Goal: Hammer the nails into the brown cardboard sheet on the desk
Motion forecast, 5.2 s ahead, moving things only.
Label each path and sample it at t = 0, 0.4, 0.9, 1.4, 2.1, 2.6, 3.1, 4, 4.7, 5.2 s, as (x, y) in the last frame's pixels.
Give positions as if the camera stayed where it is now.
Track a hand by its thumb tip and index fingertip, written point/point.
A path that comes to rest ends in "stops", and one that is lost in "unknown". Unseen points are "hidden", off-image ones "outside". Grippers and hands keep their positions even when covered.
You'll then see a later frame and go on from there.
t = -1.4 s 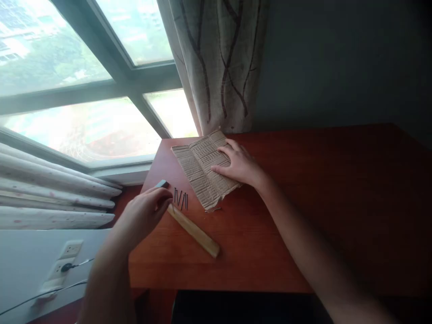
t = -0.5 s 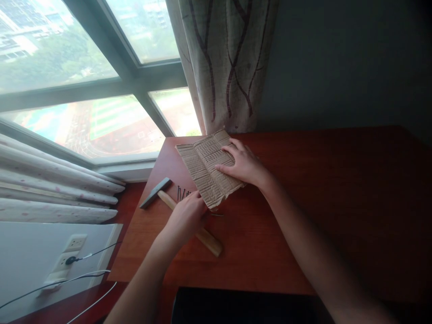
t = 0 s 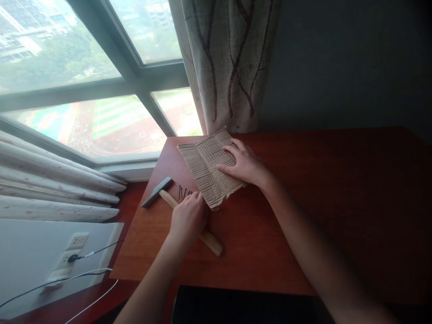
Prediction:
brown cardboard sheet: (213, 167) (213, 167) (207, 163) (203, 159) stops
single dark nail: (218, 212) (218, 212) (218, 212) (206, 204) hidden hidden hidden (197, 204) stops
left hand: (201, 205)/(205, 204) (184, 196)/(182, 198) (176, 198)/(176, 198) (206, 203)/(208, 207) (236, 207)/(235, 206) (197, 197)/(196, 199) (210, 203)/(209, 204) (258, 199)/(266, 196) stops
right hand: (217, 167)/(223, 149) (217, 167)/(222, 150) (210, 163)/(216, 146) (228, 145)/(228, 141) (246, 177)/(244, 181) (245, 180)/(242, 183) (245, 180)/(243, 184) (248, 179)/(238, 186) stops

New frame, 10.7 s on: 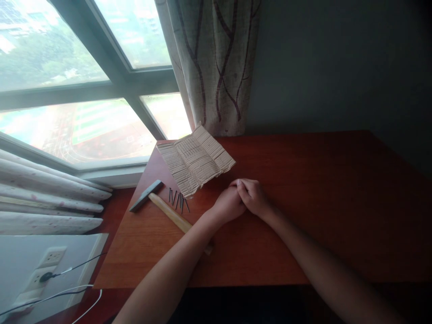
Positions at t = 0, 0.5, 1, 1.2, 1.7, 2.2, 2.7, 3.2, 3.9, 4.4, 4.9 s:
brown cardboard sheet: (196, 160) (196, 160) (196, 160) (196, 160) (196, 160) (196, 160) (196, 160) (196, 160) (196, 160) (199, 162) (211, 166)
left hand: (244, 200)/(250, 199) (245, 200)/(251, 199) (245, 200)/(252, 200) (245, 200)/(251, 199) (244, 200)/(251, 199) (244, 201)/(251, 199) (244, 201)/(251, 200) (249, 201)/(252, 202) (192, 158)/(187, 146) (196, 164)/(195, 154) (208, 168)/(209, 156)
right hand: (237, 183)/(229, 189) (237, 182)/(229, 189) (237, 182)/(229, 188) (237, 182)/(229, 189) (237, 181)/(229, 188) (236, 182)/(228, 189) (236, 182)/(228, 189) (240, 175)/(234, 185) (211, 148)/(209, 145) (207, 157)/(205, 145) (220, 161)/(219, 148)

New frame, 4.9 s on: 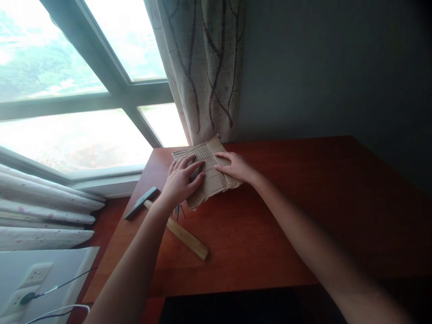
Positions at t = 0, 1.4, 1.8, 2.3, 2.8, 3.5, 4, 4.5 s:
brown cardboard sheet: (206, 172) (210, 172) (210, 172) (210, 172) (210, 172) (229, 179) (241, 188) (241, 189)
hammer with wooden handle: (175, 227) (172, 225) (168, 221) (252, 156) (346, 130) (315, 145) (315, 148) (324, 154)
left hand: (204, 173)/(204, 162) (151, 196)/(146, 198) (142, 192)/(140, 191) (180, 168)/(179, 143) (181, 161)/(185, 157) (212, 173)/(211, 169) (223, 181)/(223, 176) (222, 180)/(222, 176)
right hand: (215, 167)/(214, 155) (180, 254)/(184, 236) (188, 244)/(183, 233) (259, 194)/(264, 202) (301, 148)/(290, 156) (284, 159)/(277, 171) (279, 164)/(278, 169) (289, 160)/(282, 162)

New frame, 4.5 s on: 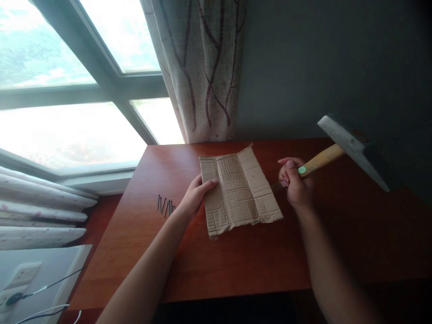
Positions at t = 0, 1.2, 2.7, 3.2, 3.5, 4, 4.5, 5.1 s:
hammer with wooden handle: (324, 157) (263, 157) (319, 146) (305, 147) (288, 152) (267, 158) (267, 158) (272, 154)
left hand: (218, 182)/(217, 177) (216, 180)/(216, 179) (240, 195)/(241, 183) (202, 166)/(200, 164) (208, 166)/(206, 170) (217, 173)/(223, 175) (218, 176)/(222, 177) (209, 185)/(215, 180)
right hand: (287, 162)/(280, 164) (250, 174)/(249, 176) (290, 154)/(283, 161) (279, 158)/(273, 161) (268, 162)/(264, 163) (256, 170)/(258, 172) (256, 170)/(257, 173) (259, 167)/(258, 169)

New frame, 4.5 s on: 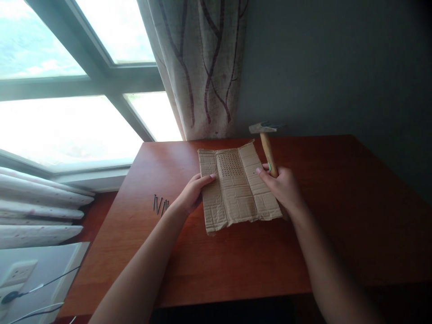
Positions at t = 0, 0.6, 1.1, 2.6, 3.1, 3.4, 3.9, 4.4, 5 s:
hammer with wooden handle: (269, 157) (275, 153) (272, 154) (307, 146) (318, 140) (317, 143) (319, 140) (327, 142) (321, 144)
left hand: (217, 176)/(221, 177) (208, 185)/(215, 180) (214, 186)/(216, 184) (236, 198)/(238, 183) (237, 198)/(239, 185) (220, 183)/(224, 172) (161, 191)/(159, 191) (172, 211)/(159, 202) (169, 211)/(168, 202)
right hand: (257, 169)/(258, 172) (260, 167)/(259, 168) (257, 167)/(257, 168) (285, 156)/(277, 159) (292, 142)/(285, 160) (291, 146)/(285, 165) (293, 144)/(294, 167) (297, 145)/(298, 167) (290, 147)/(293, 170)

